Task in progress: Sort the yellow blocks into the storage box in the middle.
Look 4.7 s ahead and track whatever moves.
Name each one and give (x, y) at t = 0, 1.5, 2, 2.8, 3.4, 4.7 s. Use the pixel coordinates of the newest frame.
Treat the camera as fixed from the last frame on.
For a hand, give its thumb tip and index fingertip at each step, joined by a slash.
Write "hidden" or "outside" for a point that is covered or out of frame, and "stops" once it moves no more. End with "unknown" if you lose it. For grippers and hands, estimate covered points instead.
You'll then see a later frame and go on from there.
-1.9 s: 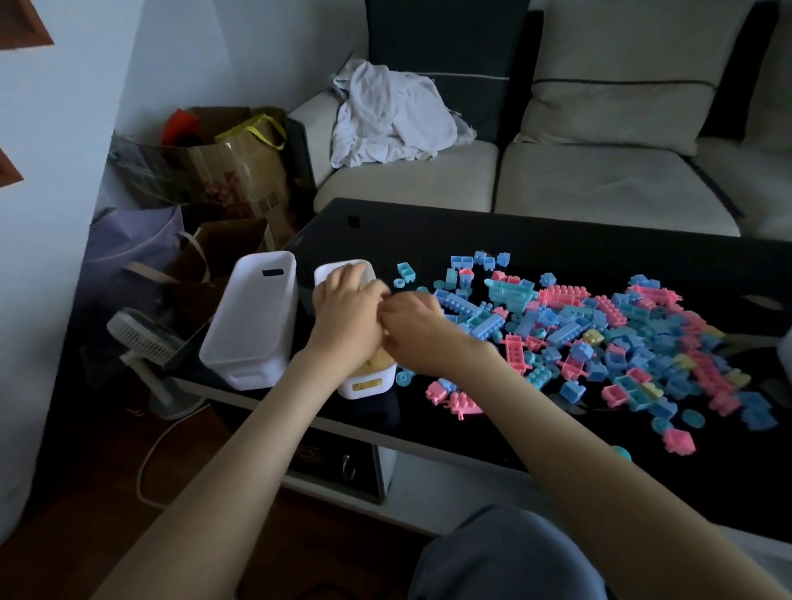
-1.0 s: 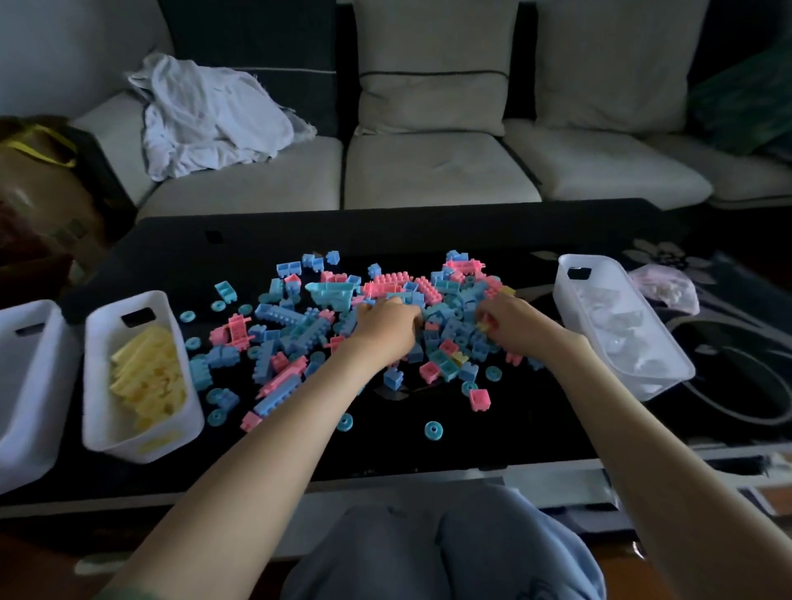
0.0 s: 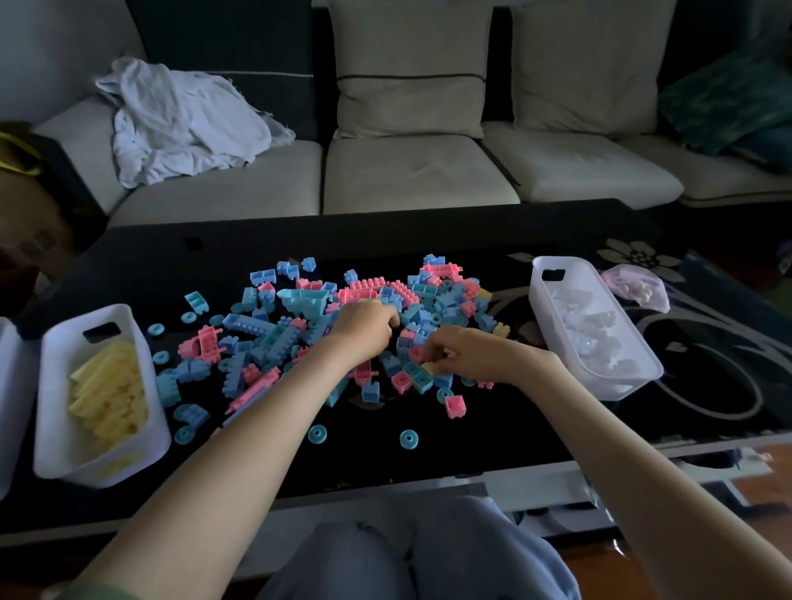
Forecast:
handful of small yellow blocks: hidden (420, 314) (406, 294) hidden hidden hidden
small yellow block: (501, 330) hidden (482, 293) (404, 267) hidden hidden
left hand: (383, 320)/(395, 319) (430, 287)/(441, 308) (407, 272)/(420, 285) (376, 287)/(381, 284) (118, 403)/(120, 392) (106, 398)/(92, 384)
right hand: (428, 367)/(426, 364) (482, 326)/(493, 328) (492, 289)/(493, 301) (418, 260)/(408, 266) (150, 363)/(150, 371) (93, 429)/(100, 418)

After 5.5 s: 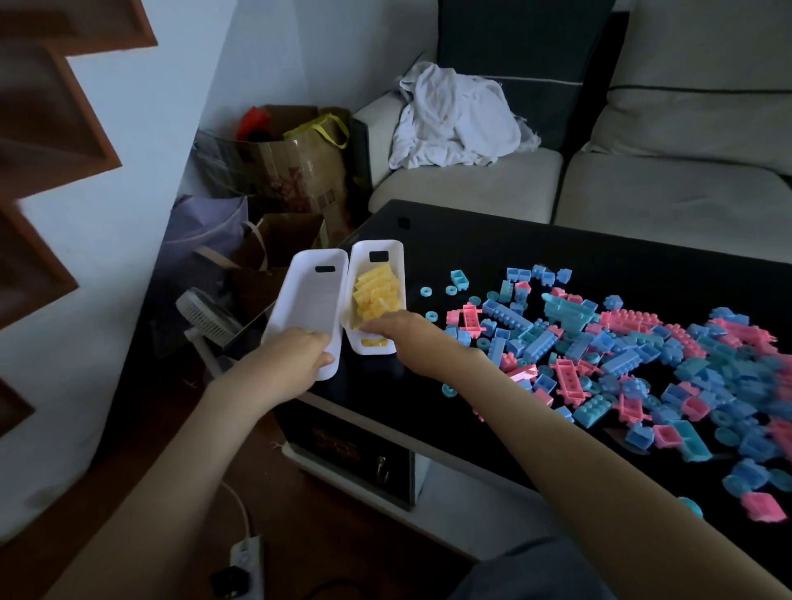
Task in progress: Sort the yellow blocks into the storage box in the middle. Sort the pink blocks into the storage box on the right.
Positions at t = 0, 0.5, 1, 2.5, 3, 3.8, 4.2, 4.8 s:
white storage box for pink blocks: (307, 309) (309, 305) (314, 290) outside outside outside outside outside
left hand: (326, 345)/(315, 359) (334, 336)/(329, 344) (336, 297)/(316, 317) outside outside (787, 471)/(760, 404) (700, 479)/(684, 399) (578, 413)/(611, 340)
right hand: (405, 338)/(360, 322) (376, 332)/(342, 310) (346, 318)/(335, 280) outside outside outside (717, 439)/(737, 379) (659, 421)/(658, 401)

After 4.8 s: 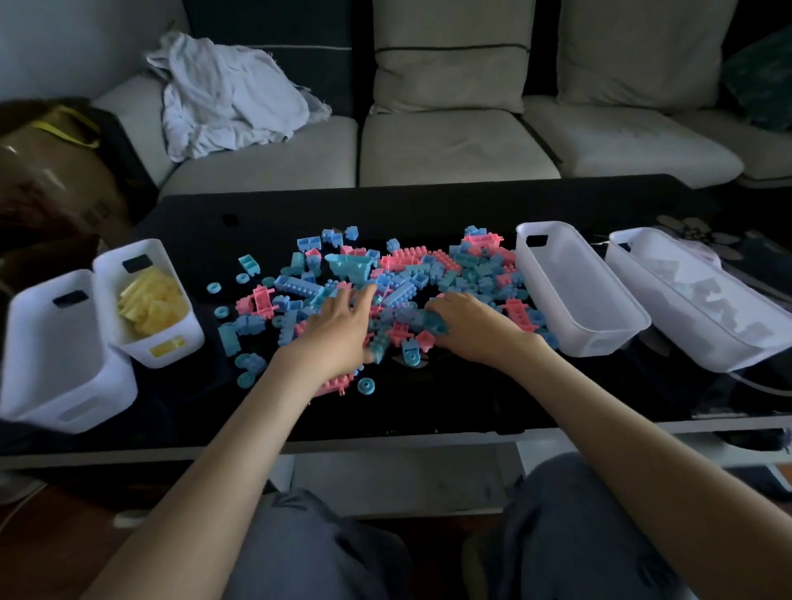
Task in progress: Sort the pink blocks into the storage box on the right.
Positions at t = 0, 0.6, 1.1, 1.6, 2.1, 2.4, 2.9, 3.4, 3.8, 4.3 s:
bunch of pink blocks: (334, 385) hidden hidden (373, 321) (437, 310) (521, 253) (578, 308) stops
handful of pink blocks: hidden hidden hidden hidden hidden (521, 322) (521, 322) (504, 321) (490, 321) (495, 289)
left hand: (368, 353)/(377, 280) (368, 378)/(349, 327) (351, 352)/(336, 332) (370, 287)/(372, 294) (430, 276)/(419, 291) (453, 298)/(451, 295) (474, 317)/(473, 295) (422, 301)/(430, 289) (395, 307)/(404, 300) (418, 327)/(449, 301)
right hand: (428, 333)/(428, 317) (428, 323)/(430, 315) (467, 338)/(464, 328) (421, 305)/(425, 306) (432, 299)/(435, 299) (525, 249)/(524, 243) (570, 272)/(581, 245) (511, 322)/(499, 307) (490, 310)/(488, 288) (497, 305)/(488, 264)

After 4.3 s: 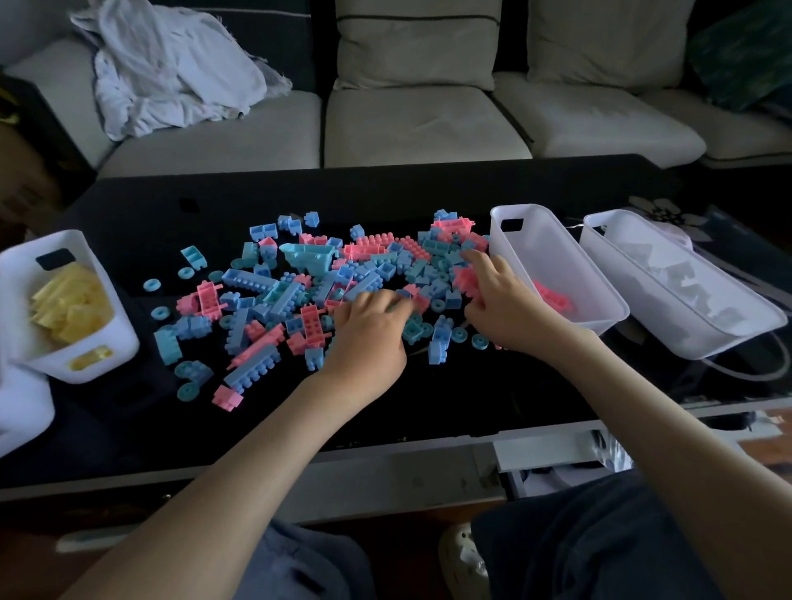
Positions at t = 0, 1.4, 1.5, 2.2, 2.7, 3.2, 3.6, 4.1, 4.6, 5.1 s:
handful of pink blocks: (467, 281) (409, 289) (406, 284) (383, 283) (385, 258) (404, 288) (425, 282) (590, 263) (574, 296) (574, 296)
left hand: (384, 325)/(417, 295) (338, 332)/(335, 329) (317, 331)/(328, 330) (331, 285)/(326, 274) (354, 273)/(354, 262) (375, 307)/(391, 302) (394, 308)/(399, 300) (510, 306)/(533, 309) (484, 342)/(502, 360) (447, 522)/(442, 512)
right hand: (468, 298)/(459, 253) (384, 296)/(392, 302) (380, 288)/(385, 294) (363, 267)/(359, 287) (366, 245)/(373, 261) (378, 285)/(385, 289) (383, 292)/(397, 314) (574, 278)/(579, 261) (509, 325)/(502, 321) (466, 522)/(469, 519)

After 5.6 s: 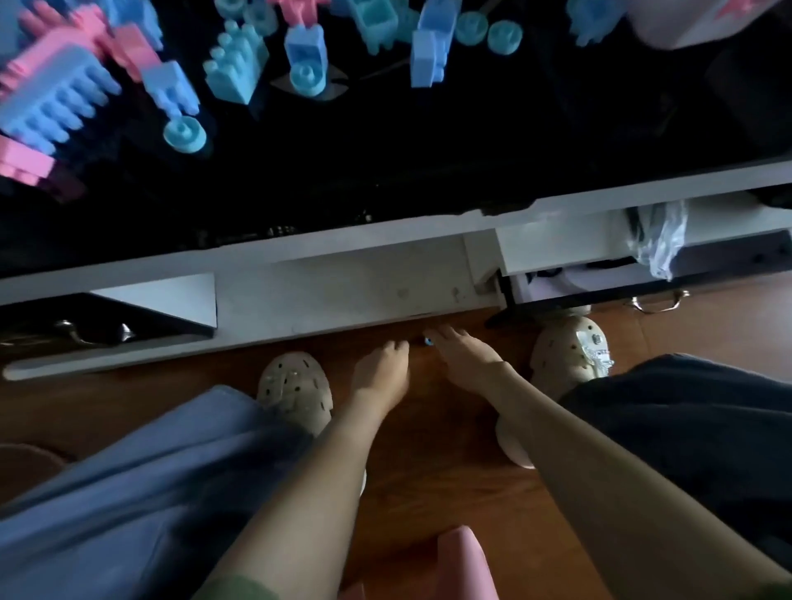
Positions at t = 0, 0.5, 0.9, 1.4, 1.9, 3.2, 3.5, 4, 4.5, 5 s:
bunch of long pink blocks: hidden hidden hidden hidden hidden (335, 21) outside outside outside outside
left hand: (397, 361)/(401, 348) (373, 376)/(383, 363) (391, 360)/(389, 349) (353, 352)/(350, 335) (181, 134)/(202, 191) (47, 92)/(15, 44) (42, 50)/outside outside outside outside
right hand: (447, 359)/(425, 326) (426, 350)/(413, 330) (405, 359)/(396, 336) (381, 348)/(375, 335) (270, 140)/(290, 127) outside/(329, 0) outside outside outside outside

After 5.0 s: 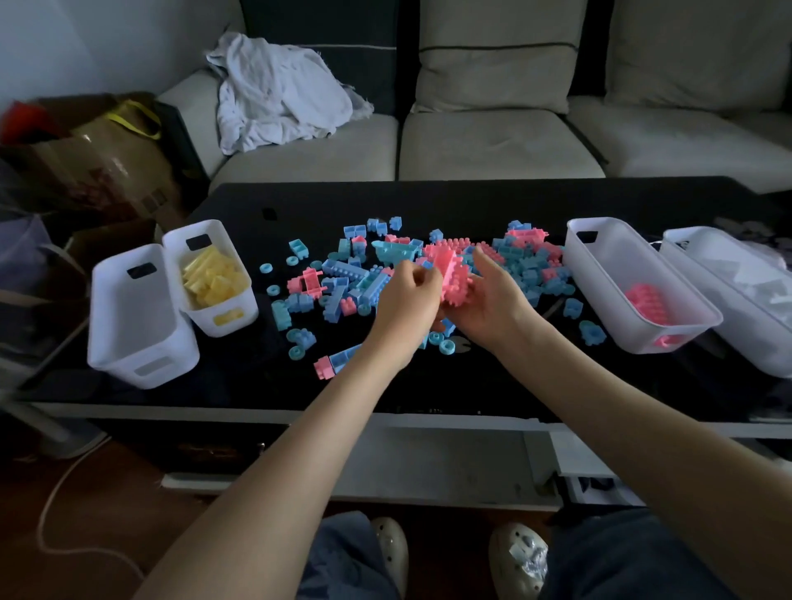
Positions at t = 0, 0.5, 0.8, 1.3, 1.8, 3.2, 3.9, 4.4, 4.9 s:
white storage box for pink blocks: (639, 285) (639, 285) (639, 285) (617, 279) (626, 280) (630, 288) stops
bunch of long pink blocks: (450, 275) (541, 252) (660, 256) (631, 297) (624, 295) stops
left hand: (434, 263)/(435, 278) (519, 255)/(531, 255) (549, 276)/(549, 273) (614, 326)/(649, 304) (635, 330)/(629, 312) (353, 321)/(369, 303) (328, 371)/(319, 355) (305, 299)/(293, 292) (319, 283)/(314, 284)
right hand: (465, 248)/(427, 267) (519, 249)/(528, 238) (633, 262)/(677, 224) (643, 339)/(625, 284) (650, 327)/(638, 264) (485, 302)/(468, 282) (381, 327)/(370, 321) (351, 286)/(351, 287) (332, 304)/(353, 300)

